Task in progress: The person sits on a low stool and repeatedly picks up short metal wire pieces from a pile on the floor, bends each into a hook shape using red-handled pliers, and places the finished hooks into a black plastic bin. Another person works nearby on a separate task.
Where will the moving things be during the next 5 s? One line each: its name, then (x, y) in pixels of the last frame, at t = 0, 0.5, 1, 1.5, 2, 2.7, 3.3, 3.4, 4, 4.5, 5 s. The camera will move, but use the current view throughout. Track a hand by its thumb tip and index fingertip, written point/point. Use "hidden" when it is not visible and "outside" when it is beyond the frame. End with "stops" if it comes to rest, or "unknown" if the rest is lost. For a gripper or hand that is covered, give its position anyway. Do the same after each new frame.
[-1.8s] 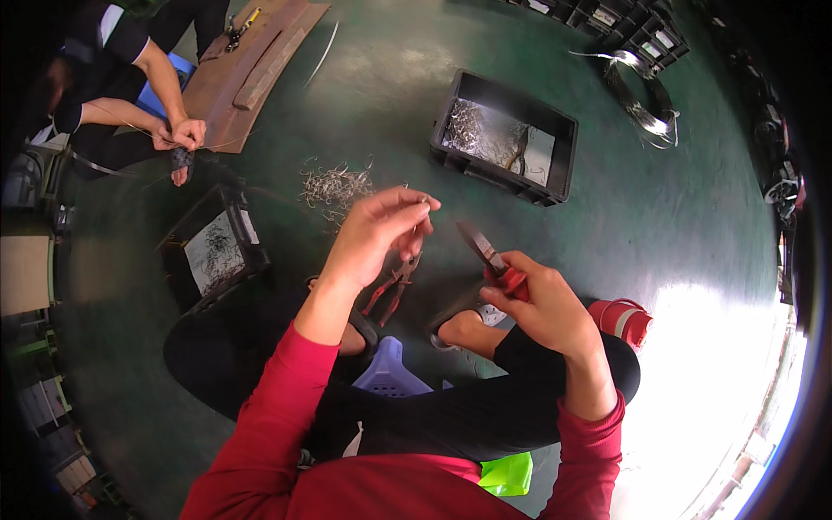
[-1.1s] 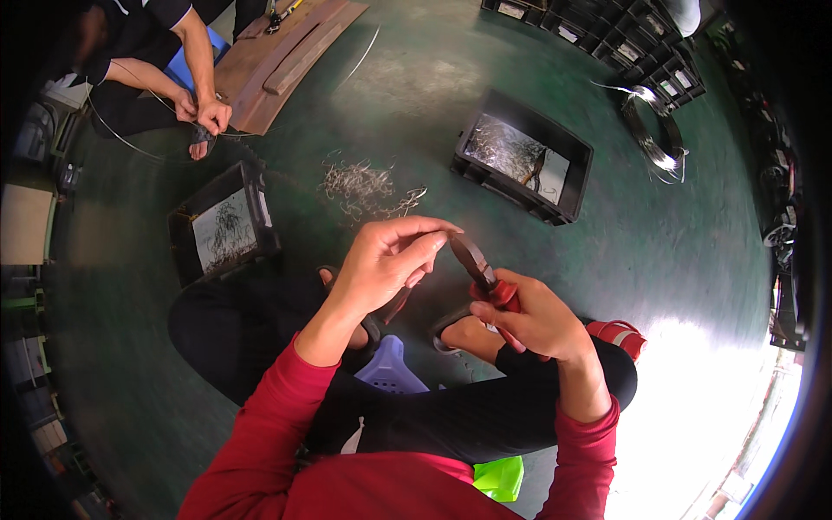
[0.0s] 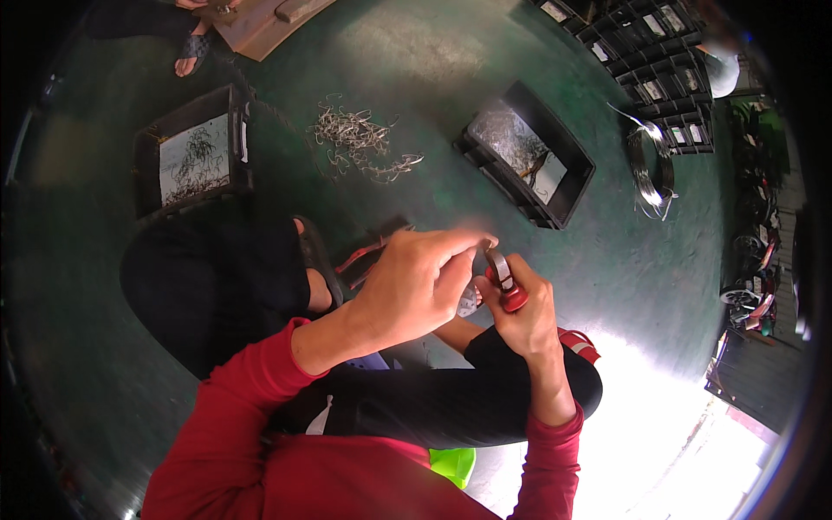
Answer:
red-handled cutting pliers: (507, 285) (509, 282) (499, 270) (481, 289) (473, 289) (500, 280) (562, 279) (562, 281) (544, 272) (535, 275) (486, 293)
short metal wire hook: (485, 244) (492, 246) (464, 216) (463, 208) (446, 193) (448, 199) hidden hidden hidden hidden hidden
short metal wire hook: hidden hidden hidden hidden hidden hidden hidden hidden hidden (413, 148) (455, 213)
left hand: (462, 252)/(488, 240) (470, 253)/(493, 238) (458, 220)/(470, 216) (454, 198)/(457, 203) (452, 199)/(462, 190) (431, 174)/(460, 176) (504, 118)/(495, 113) (493, 113)/(485, 106) (402, 157)/(399, 154) (410, 147)/(410, 142) (449, 213)/(463, 218)
right hand: (478, 284)/(493, 276) (485, 278)/(500, 268) (478, 285)/(485, 272) (463, 297)/(443, 297) (453, 302)/(435, 299) (481, 284)/(469, 283) (545, 268)/(531, 260) (545, 271)/(532, 264) (524, 266)/(516, 265) (512, 275)/(511, 274) (464, 309)/(463, 300)

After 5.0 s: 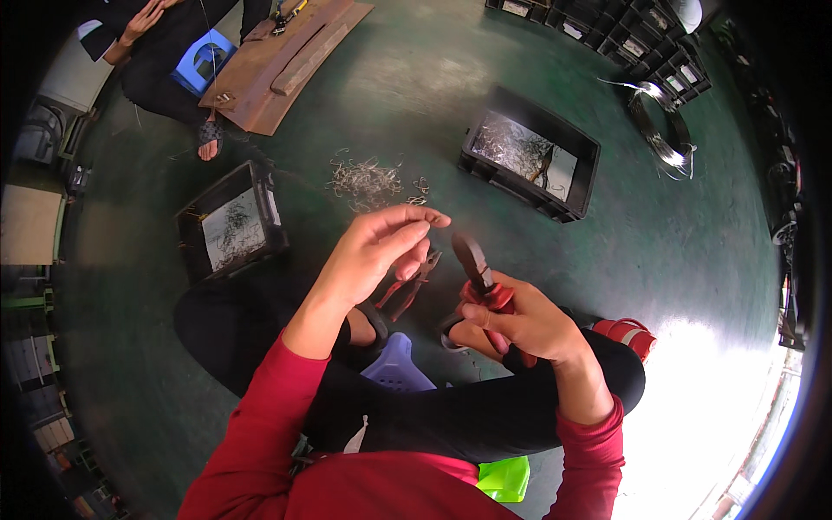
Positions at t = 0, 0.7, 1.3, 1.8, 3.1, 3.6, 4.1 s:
red-handled cutting pliers: (486, 291) (472, 293) (487, 292) (483, 289) (451, 304) (478, 282) (473, 285)
short metal wire hook: (432, 224) (429, 241) (447, 256) (448, 253) (421, 229) (428, 232) (432, 226)
left hand: (424, 224)/(442, 226) (416, 242)/(438, 237) (424, 267)/(446, 253) (422, 264)/(440, 249) (406, 222)/(424, 215) (401, 222)/(425, 226) (416, 238)/(423, 230)
right hand: (464, 309)/(469, 303) (450, 311)/(461, 314) (460, 309)/(476, 295) (459, 285)/(477, 280) (433, 312)/(420, 322) (457, 297)/(477, 285) (451, 300)/(467, 293)

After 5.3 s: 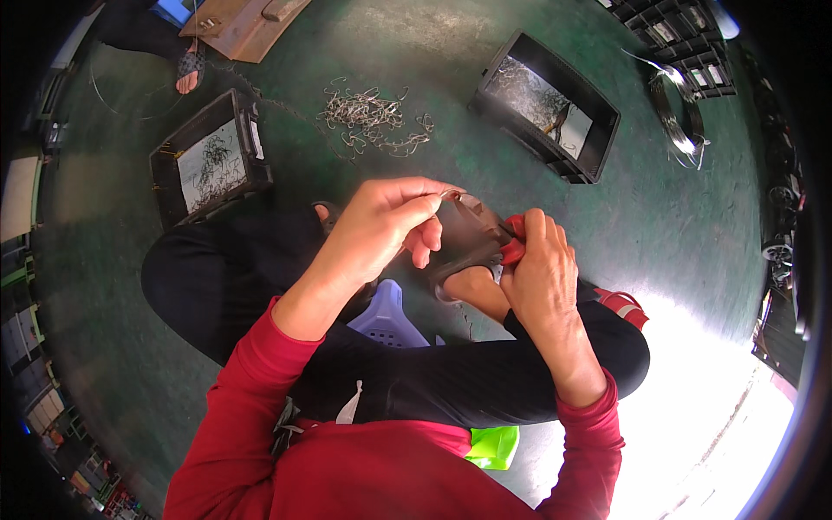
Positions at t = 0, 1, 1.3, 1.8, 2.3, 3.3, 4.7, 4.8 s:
red-handled cutting pliers: (507, 237) (500, 258) (502, 257) (503, 257) (510, 251) (527, 263) (508, 295) (508, 295)
short metal wire hook: (450, 194) (457, 205) (459, 204) (462, 205) (475, 209) (465, 151) hidden hidden
left hand: (437, 197)/(458, 194) (445, 209)/(476, 205) (445, 206)/(478, 203) (450, 209)/(479, 204) (455, 219)/(485, 211) (459, 149)/(453, 148) (406, 140)/(403, 136) (409, 144)/(405, 139)
right hand: (510, 258)/(519, 228) (474, 276)/(483, 271) (474, 275)/(486, 271) (473, 272)/(490, 266) (482, 254)/(499, 246) (528, 271)/(541, 250) (514, 301)/(523, 284) (514, 301)/(523, 284)

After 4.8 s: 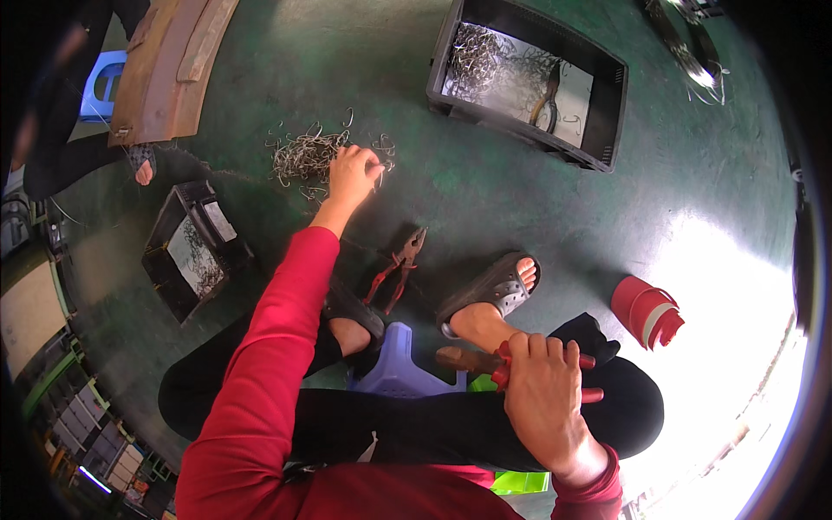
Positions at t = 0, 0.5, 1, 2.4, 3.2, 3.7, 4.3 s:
red-handled cutting pliers: (502, 367) (503, 364) (482, 366) (464, 381) (468, 378) (471, 381) (490, 358)
short metal wire hook: hidden (382, 152) (401, 286) (384, 376) (403, 350) (407, 350) (429, 338)
left hand: (380, 168)/(373, 164) (378, 157)/(376, 153) (376, 283)/(377, 263) (367, 390)/(408, 370) (366, 387)/(407, 377) (371, 384)/(409, 371) (383, 383)/(403, 368)
right hand: (509, 373)/(519, 350) (513, 368)/(522, 353) (448, 393)/(451, 368) (432, 408)/(448, 382) (435, 401)/(447, 380) (432, 401)/(454, 383) (452, 360)/(475, 349)

